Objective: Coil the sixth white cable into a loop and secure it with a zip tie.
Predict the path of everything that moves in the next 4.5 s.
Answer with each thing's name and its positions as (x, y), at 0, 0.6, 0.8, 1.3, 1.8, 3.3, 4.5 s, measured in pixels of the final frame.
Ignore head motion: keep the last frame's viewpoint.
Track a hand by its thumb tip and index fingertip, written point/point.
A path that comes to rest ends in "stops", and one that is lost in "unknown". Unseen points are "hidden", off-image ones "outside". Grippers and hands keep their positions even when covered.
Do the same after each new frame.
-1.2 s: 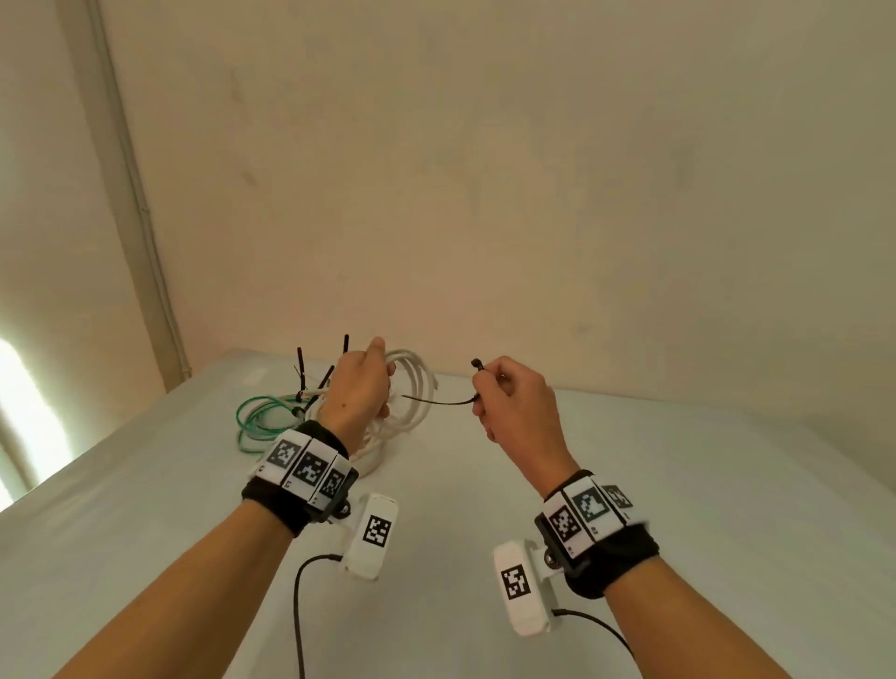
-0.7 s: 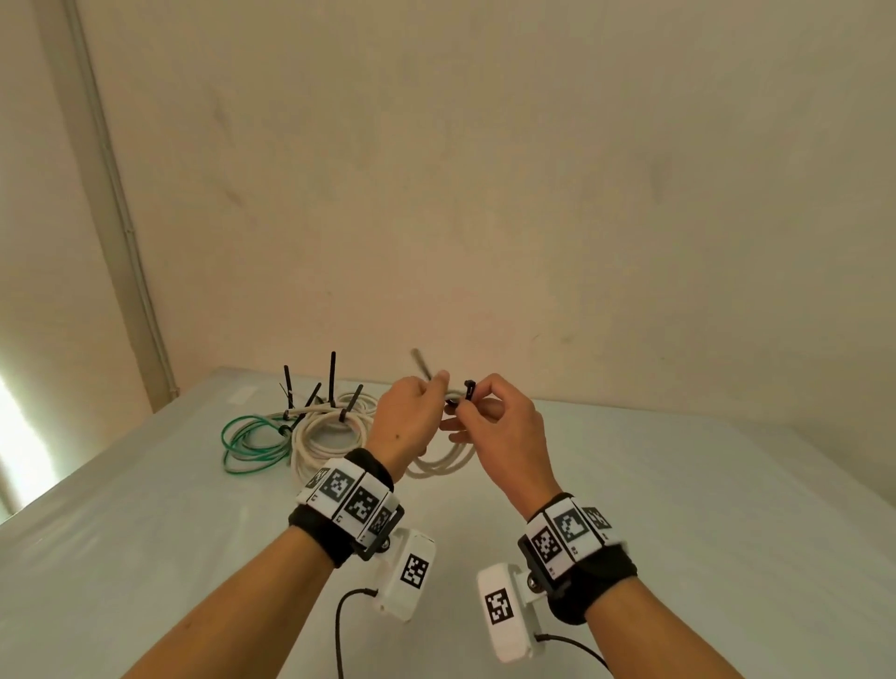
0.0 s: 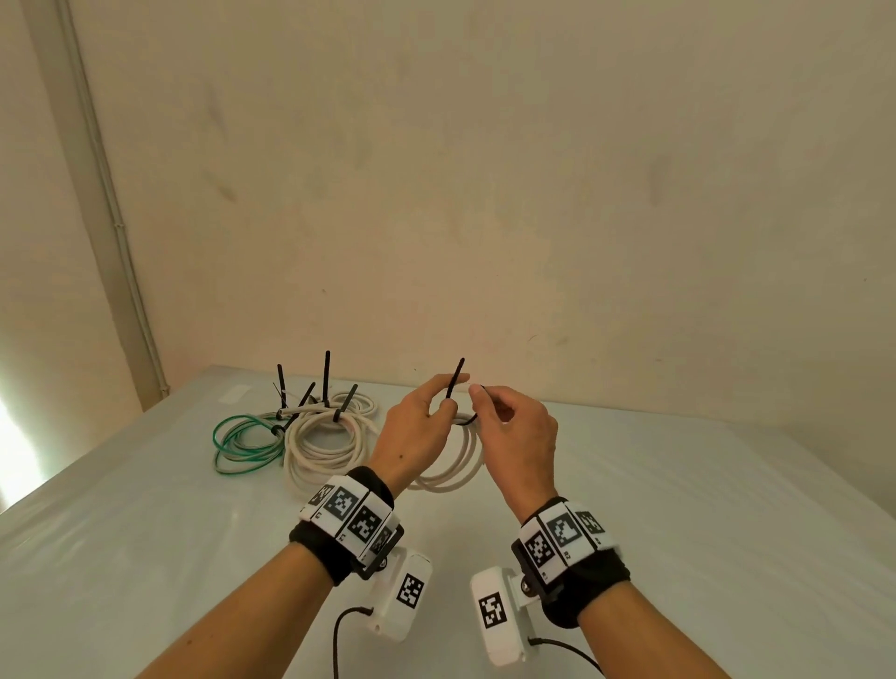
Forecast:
coiled white cable: (448, 454) (451, 458) (447, 458) (440, 445) (438, 443) (456, 455) (472, 427)
black zip tie: (452, 389) (470, 420) (472, 424) (471, 416) (468, 408) (476, 418) (473, 355)
left hand: (446, 399)/(473, 374) (456, 404)/(457, 432) (462, 408)/(465, 422) (462, 394)/(451, 406) (456, 392)/(445, 405) (472, 378)/(482, 402) (469, 368)/(480, 393)
right hand: (479, 384)/(469, 395) (478, 390)/(470, 391) (474, 394)/(468, 401) (472, 395)/(465, 408) (478, 388)/(472, 403) (483, 387)/(481, 390) (493, 336)/(492, 354)

